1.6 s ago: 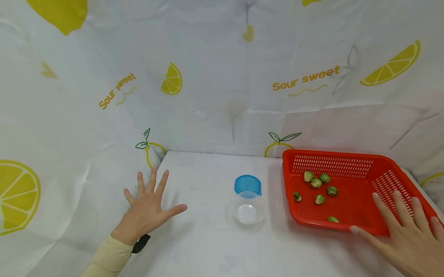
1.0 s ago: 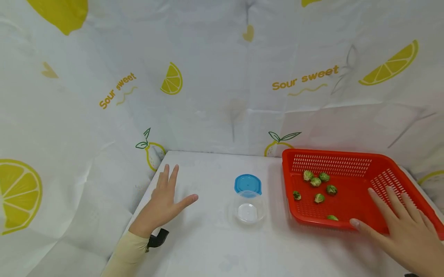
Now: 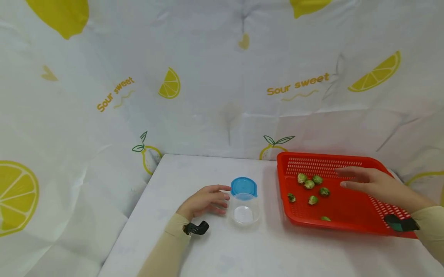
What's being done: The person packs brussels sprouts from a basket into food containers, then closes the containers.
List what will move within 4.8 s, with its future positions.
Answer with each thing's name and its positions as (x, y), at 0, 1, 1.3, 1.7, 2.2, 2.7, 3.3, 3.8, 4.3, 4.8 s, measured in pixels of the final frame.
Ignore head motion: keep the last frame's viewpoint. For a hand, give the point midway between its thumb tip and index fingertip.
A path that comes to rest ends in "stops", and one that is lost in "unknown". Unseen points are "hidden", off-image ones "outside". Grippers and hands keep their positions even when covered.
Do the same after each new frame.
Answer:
dark green brussels sprout: (324, 192) (324, 192) (324, 192) (324, 192) (323, 192) (324, 192) (325, 190) (321, 184) (297, 182) (255, 192)
right hand: (344, 179) (334, 188) (333, 190) (331, 190) (330, 191) (330, 191) (331, 189) (326, 183) (302, 182) (260, 193)

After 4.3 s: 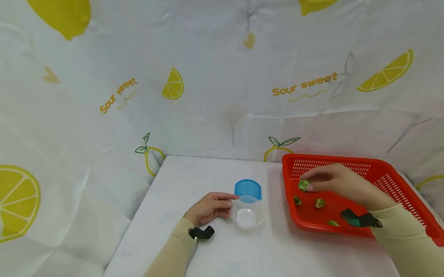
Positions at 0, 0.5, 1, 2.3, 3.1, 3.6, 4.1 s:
dark green brussels sprout: (304, 185) (261, 196) (246, 205) (238, 211) (243, 208) stops
right hand: (309, 186) (266, 196) (249, 205) (245, 216) (259, 207) (303, 182) (332, 173)

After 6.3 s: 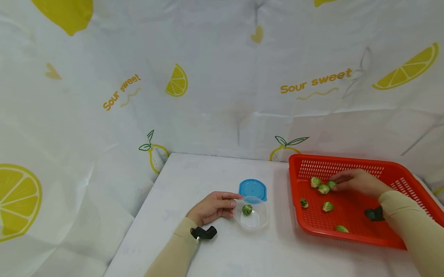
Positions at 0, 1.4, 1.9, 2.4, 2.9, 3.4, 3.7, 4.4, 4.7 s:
round green brussels sprout: (332, 185) (310, 182) (272, 196) (252, 205) (247, 211) (246, 213) (244, 218) stops
right hand: (338, 186) (315, 182) (278, 196) (258, 208) (252, 212) (250, 215) (251, 216) (262, 208) (294, 190)

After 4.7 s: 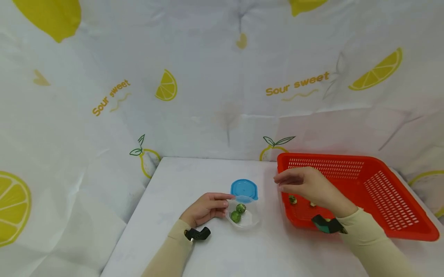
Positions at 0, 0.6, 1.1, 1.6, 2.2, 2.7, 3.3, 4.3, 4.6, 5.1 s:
light green brussels sprout: (310, 184) (310, 184) (310, 185) (310, 185) (310, 185) (310, 185) (311, 185) (314, 176) (308, 178) (274, 187)
right hand: (282, 186) (318, 178) (319, 182) (317, 184) (317, 185) (318, 185) (318, 185) (320, 175) (313, 178) (280, 187)

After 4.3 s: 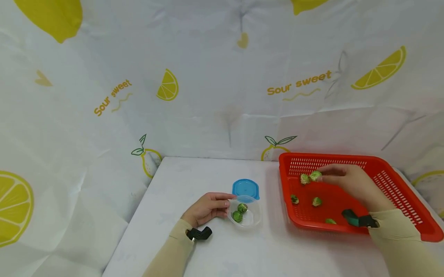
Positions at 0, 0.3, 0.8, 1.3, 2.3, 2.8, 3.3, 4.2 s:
light green brussels sprout: (316, 176) (310, 178) (275, 187) (252, 199) (244, 222) stops
right hand: (322, 175) (315, 178) (282, 187) (259, 200) (251, 216) (251, 215) (272, 202) (323, 191)

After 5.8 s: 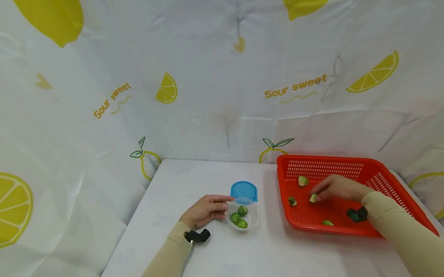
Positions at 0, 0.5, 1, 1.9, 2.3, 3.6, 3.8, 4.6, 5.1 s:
small pale brussels sprout: (314, 198) (313, 190) (308, 184) (271, 191) (255, 198) (250, 219) stops
right hand: (318, 198) (317, 191) (313, 184) (276, 190) (260, 196) (254, 209) (253, 209) (307, 170) (311, 177)

